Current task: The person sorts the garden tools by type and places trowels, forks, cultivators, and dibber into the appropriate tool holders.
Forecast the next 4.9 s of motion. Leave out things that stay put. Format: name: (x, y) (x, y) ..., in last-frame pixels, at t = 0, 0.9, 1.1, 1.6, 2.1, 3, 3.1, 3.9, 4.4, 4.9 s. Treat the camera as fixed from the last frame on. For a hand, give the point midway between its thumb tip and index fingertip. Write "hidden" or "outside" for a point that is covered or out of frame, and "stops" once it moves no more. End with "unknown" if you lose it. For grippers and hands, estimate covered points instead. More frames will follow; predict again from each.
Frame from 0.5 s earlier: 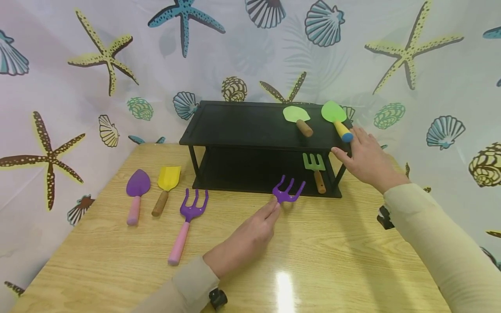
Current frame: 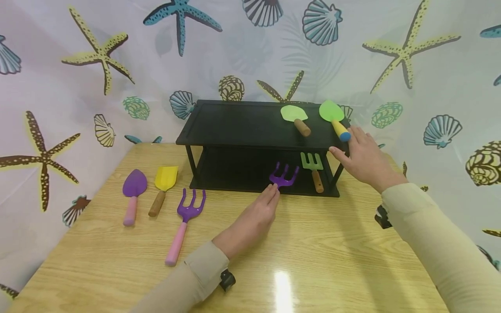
purple garden fork with pink handle: (280, 183) (282, 164) stops
left hand: (276, 198) (283, 177) (285, 175) (290, 177) (294, 176) (281, 180) (277, 182) (237, 195) (209, 207) (199, 225)

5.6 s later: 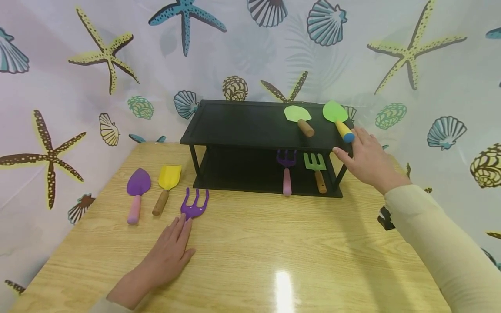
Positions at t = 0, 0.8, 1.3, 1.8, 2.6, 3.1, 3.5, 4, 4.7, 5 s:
purple garden fork with pink handle: (191, 214) (193, 212) (196, 210) (203, 200) (229, 180) (245, 170) (250, 165) (252, 160) stops
left hand: (197, 229) (193, 230) (196, 222) (201, 214) (224, 196) (244, 183) (250, 176) (256, 173) (259, 173) (261, 171)

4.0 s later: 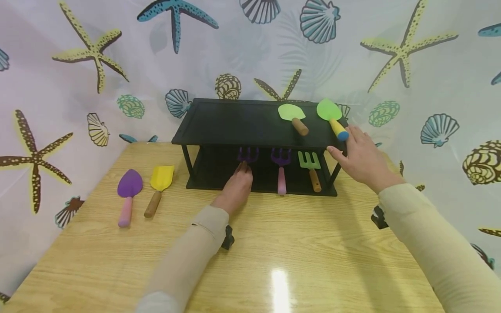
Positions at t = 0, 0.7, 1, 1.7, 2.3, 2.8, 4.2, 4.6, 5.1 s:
left hand: (250, 173) (254, 173) (255, 171) (244, 173) (203, 185) (178, 185) (169, 193) stops

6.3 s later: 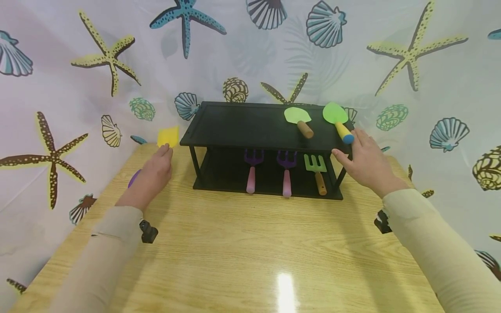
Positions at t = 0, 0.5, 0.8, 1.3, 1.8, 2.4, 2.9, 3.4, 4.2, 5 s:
yellow shovel with wooden handle: (168, 141) (170, 122) (183, 114) (216, 108) (249, 111) (261, 114) (265, 113) (265, 113) (263, 117) (263, 117)
left hand: (175, 155) (178, 141) (188, 135) (219, 128) (250, 131) (263, 134) (268, 135) (269, 135) (260, 123) (216, 128)

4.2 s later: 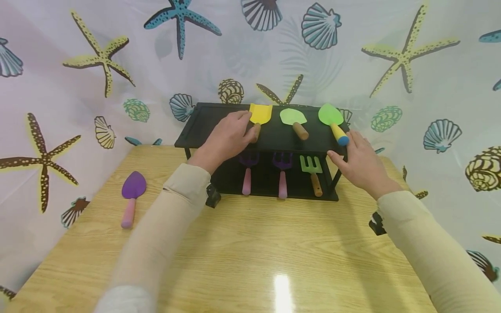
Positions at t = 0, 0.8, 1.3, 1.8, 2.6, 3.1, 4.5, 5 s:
left hand: (255, 124) (211, 129) (186, 138) (163, 157) (149, 182) (148, 192) (142, 199) (143, 197)

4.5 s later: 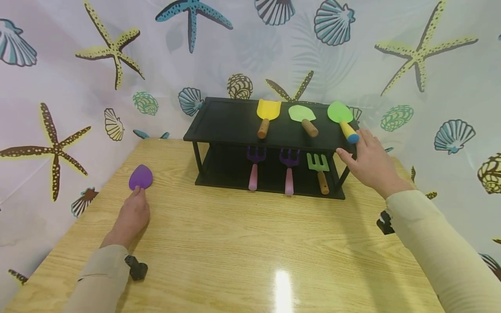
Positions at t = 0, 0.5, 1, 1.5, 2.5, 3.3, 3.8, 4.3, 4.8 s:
purple trowel with pink handle: (140, 182) (141, 179) (145, 168) (151, 152) (171, 111) (211, 103) (224, 106) (225, 109) (229, 108)
left hand: (150, 192) (151, 190) (153, 182) (158, 167) (177, 130) (211, 123) (224, 125) (227, 125) (231, 126)

